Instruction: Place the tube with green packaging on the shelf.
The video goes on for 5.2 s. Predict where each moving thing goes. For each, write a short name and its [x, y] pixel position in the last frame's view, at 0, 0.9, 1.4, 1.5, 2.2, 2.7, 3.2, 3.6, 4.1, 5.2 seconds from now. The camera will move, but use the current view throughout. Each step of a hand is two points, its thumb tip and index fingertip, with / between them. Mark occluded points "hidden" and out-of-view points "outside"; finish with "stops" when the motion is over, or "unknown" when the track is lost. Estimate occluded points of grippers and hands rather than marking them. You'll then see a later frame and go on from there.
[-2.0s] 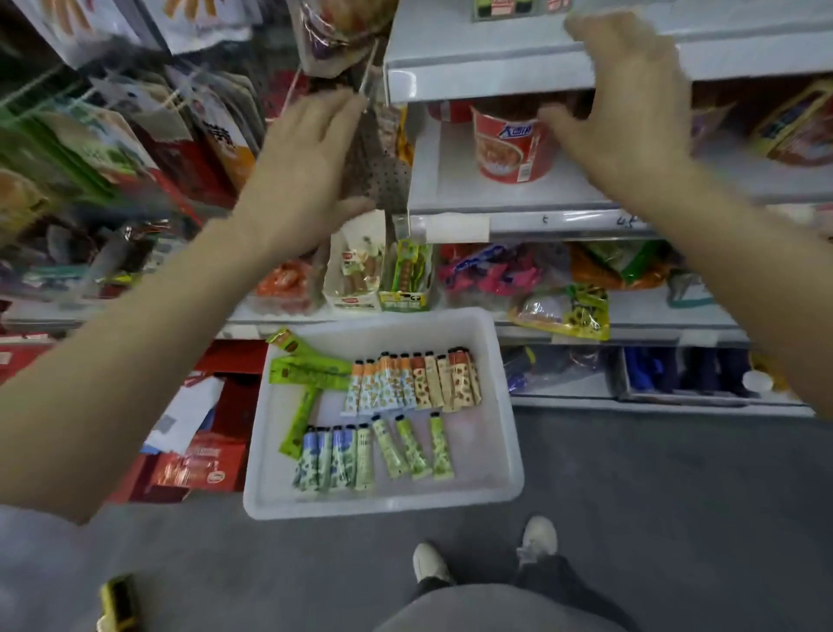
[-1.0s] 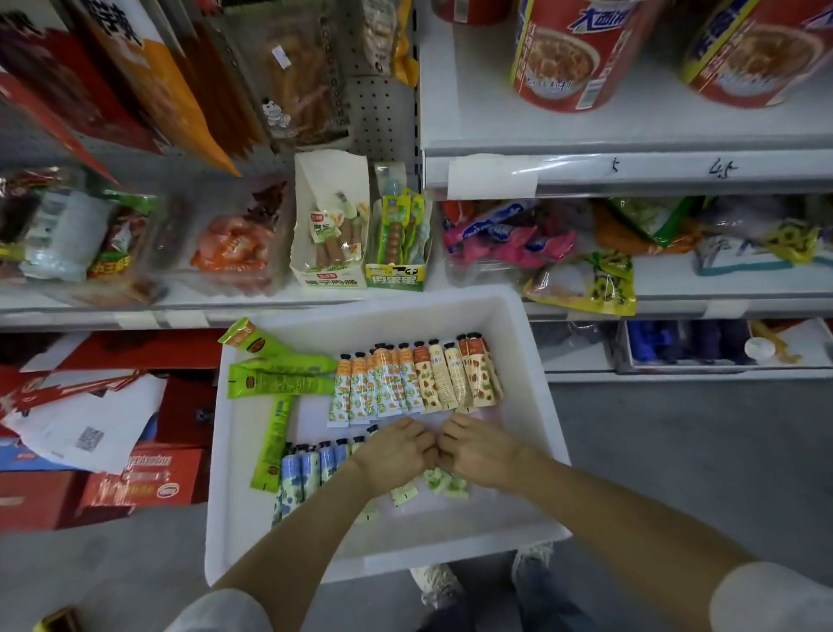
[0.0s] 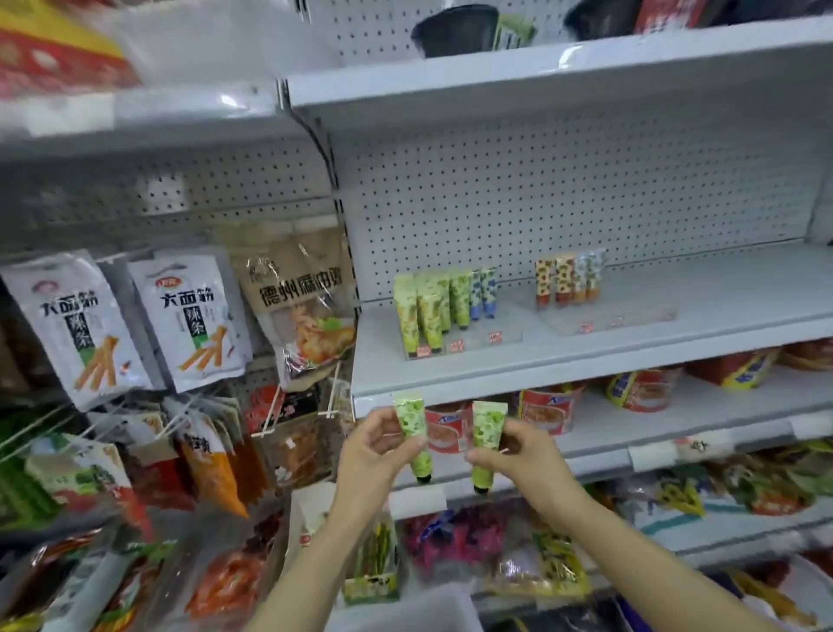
green hand cream tube: [415, 438] [460, 272] [450, 296] [450, 297] [445, 309] stops
green hand cream tube: [485, 444] [530, 295] [501, 286] [493, 285] [473, 292] [467, 298] [465, 304] [467, 302] [466, 302] [462, 310]
left hand: [426, 440]/[414, 422] [469, 271]/[459, 254] [459, 283]/[451, 269] [457, 284]/[450, 270] [449, 285]/[445, 278] [450, 283]/[446, 276] [449, 284]/[449, 276] [430, 283]/[421, 278] [429, 290]/[426, 284] [317, 473]/[302, 398]
right hand: [464, 453]/[466, 437] [516, 299]/[516, 287] [488, 289]/[493, 285] [480, 288]/[489, 289] [456, 293]/[470, 293] [452, 303]/[469, 299] [458, 303]/[469, 292] [463, 283]/[468, 272] [461, 286]/[465, 275] [445, 411]/[454, 359]

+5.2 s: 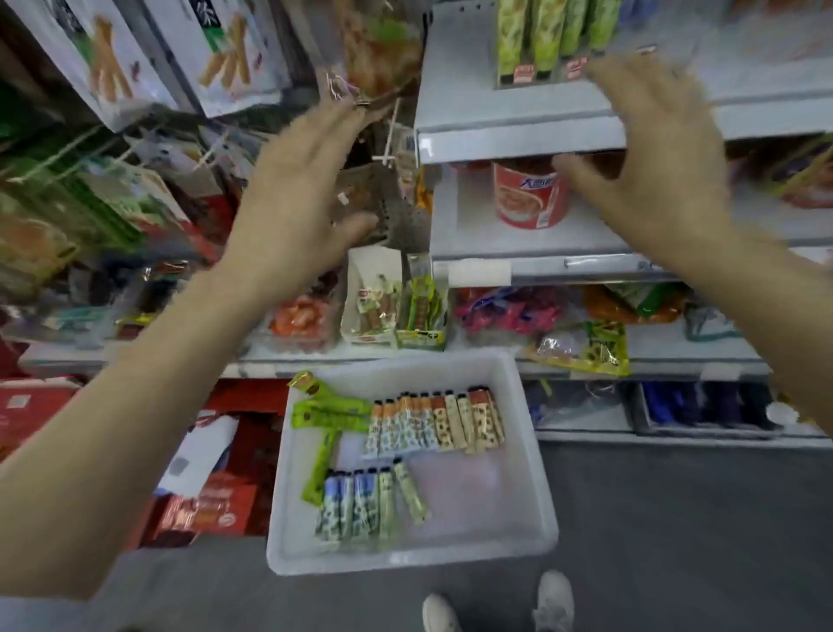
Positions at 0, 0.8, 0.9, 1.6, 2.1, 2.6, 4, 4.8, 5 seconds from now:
green hand cream tube: [387, 502] [387, 502] [384, 501] [389, 469] [442, 429] [548, 98] outside stops
green hand cream tube: [410, 491] [396, 470] [404, 463] [459, 461] [494, 412] [675, 143] outside outside outside
left hand: [373, 219]/[352, 110] [344, 524]/[360, 519] [357, 518]/[368, 515] [382, 512]/[402, 505] [437, 430]/[450, 427] [552, 64]/[555, 42] outside outside outside
right hand: [560, 151]/[596, 62] [406, 491]/[408, 495] [406, 486]/[413, 493] [468, 473]/[462, 452] [495, 421]/[501, 413] [636, 165]/[637, 131] outside outside outside

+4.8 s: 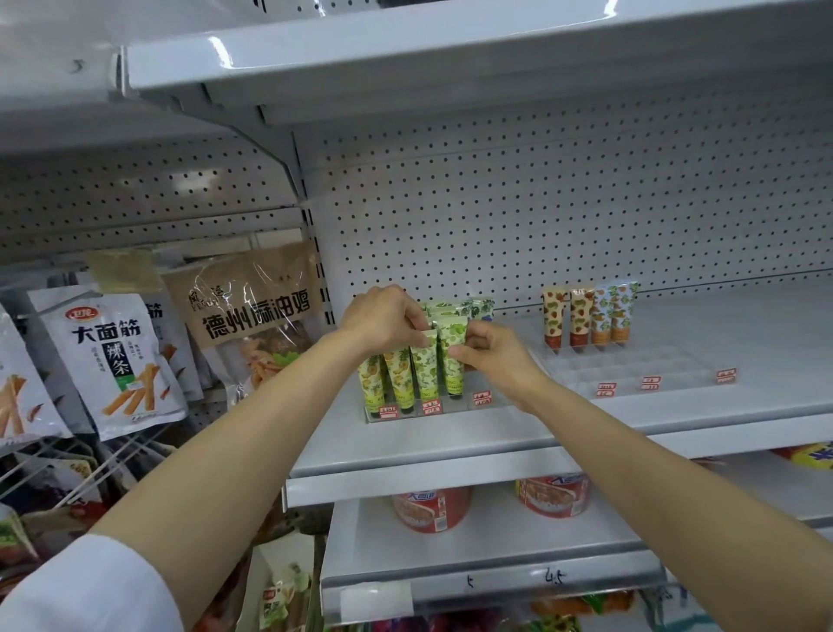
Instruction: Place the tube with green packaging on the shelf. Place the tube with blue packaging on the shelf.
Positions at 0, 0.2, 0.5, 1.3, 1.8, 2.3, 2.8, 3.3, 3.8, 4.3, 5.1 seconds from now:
blue hand cream tube: hidden hidden hidden hidden hidden hidden hidden outside outside outside [463, 403]
blue hand cream tube: hidden hidden hidden hidden hidden hidden hidden outside outside outside [557, 462]
left hand: [432, 339]/[428, 328] [432, 341]/[427, 327] [431, 345]/[426, 328] [429, 349]/[424, 329] [327, 415]/[320, 339] outside outside outside outside outside [461, 371]/[457, 349]
right hand: [450, 350]/[454, 346] [450, 357]/[454, 353] [451, 356]/[452, 348] [468, 344]/[465, 328] [449, 349]/[474, 319] outside outside outside outside outside [562, 443]/[565, 415]

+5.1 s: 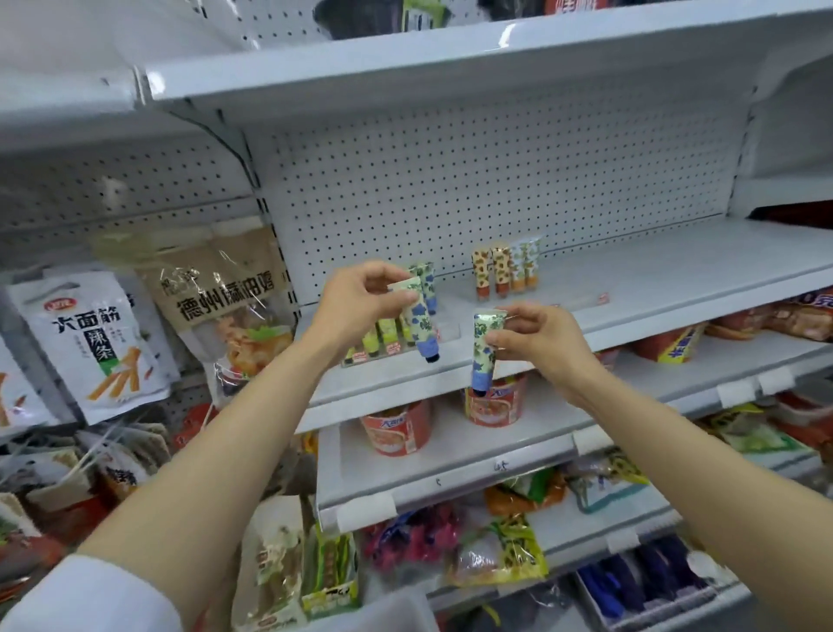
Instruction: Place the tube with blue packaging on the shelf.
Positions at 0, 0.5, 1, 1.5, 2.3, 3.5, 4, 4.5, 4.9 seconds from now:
blue hand cream tube: [418, 319] [427, 260] [423, 283] [417, 290] [419, 295] [418, 295] [423, 305] stops
blue hand cream tube: [485, 352] [489, 286] [476, 282] [453, 271] [437, 283] [434, 292] stops
left hand: [414, 296]/[410, 283] [424, 241]/[420, 229] [426, 263]/[422, 253] [416, 268]/[414, 259] stops
right hand: [487, 338]/[488, 321] [489, 274]/[489, 264] [477, 271]/[478, 260] [451, 262]/[454, 251] [432, 270]/[435, 257] [437, 281]/[434, 270] unknown

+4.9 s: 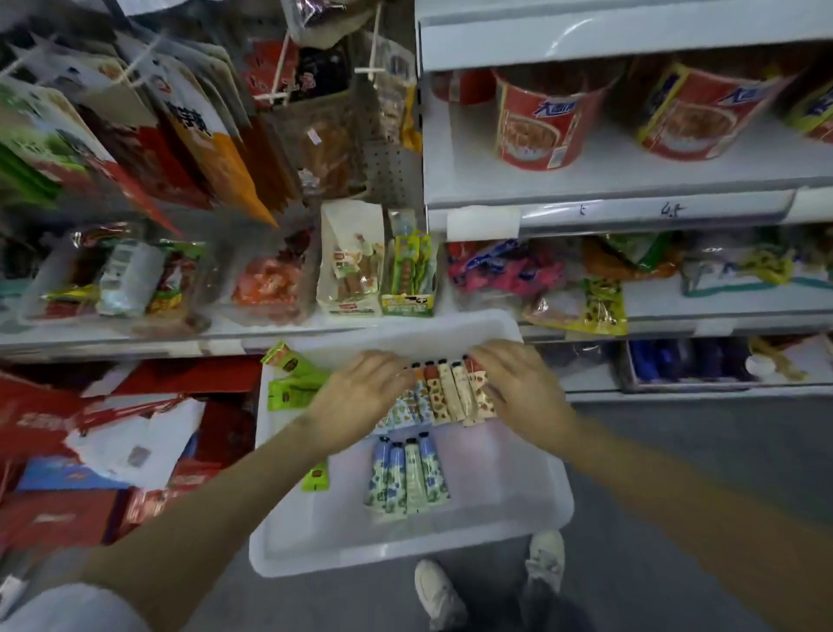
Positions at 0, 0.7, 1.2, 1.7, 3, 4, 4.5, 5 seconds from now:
blue hand cream tube: [415, 476] [406, 453] [427, 369] outside outside outside outside outside
blue hand cream tube: [433, 469] [446, 453] [495, 375] [766, 70] outside outside outside outside
left hand: [378, 400]/[406, 375] [401, 495]/[404, 497] [430, 365]/[429, 371] outside outside outside outside outside
right hand: [494, 393]/[475, 354] [470, 445]/[458, 449] [486, 368]/[494, 363] [755, 29]/[727, 21] outside outside outside outside

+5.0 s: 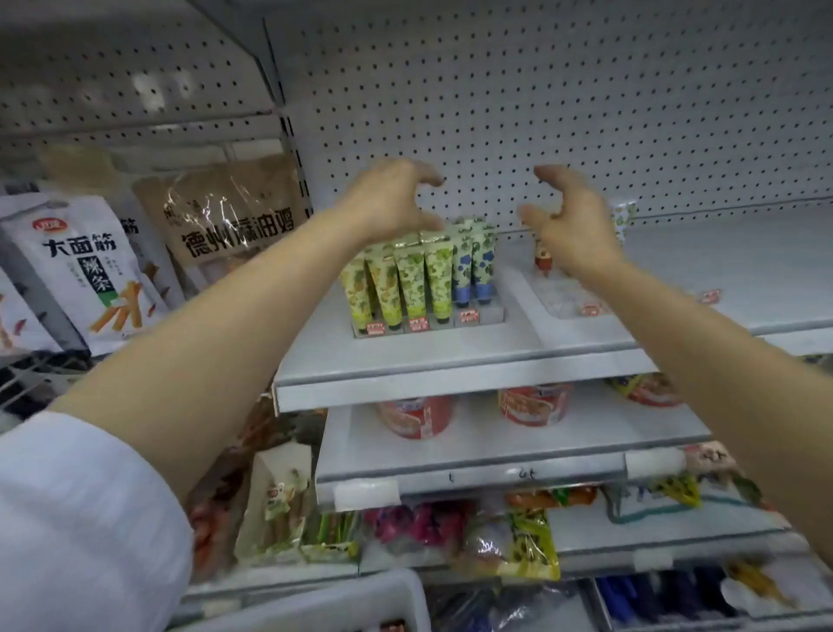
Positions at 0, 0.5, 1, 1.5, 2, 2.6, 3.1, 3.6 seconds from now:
blue hand cream tube: outside outside outside outside outside [355, 476] [476, 255] [468, 270]
blue hand cream tube: outside outside outside outside outside [487, 543] [655, 427] [612, 343]
left hand: [444, 224]/[440, 177] [239, 468]/[234, 383] outside outside outside [363, 448]/[352, 434] [479, 214]/[475, 208] [478, 237]/[470, 232]
right hand: [523, 204]/[540, 168] [393, 390]/[423, 325] outside outside outside [465, 570]/[484, 533] [630, 421]/[646, 403] [591, 341]/[602, 327]

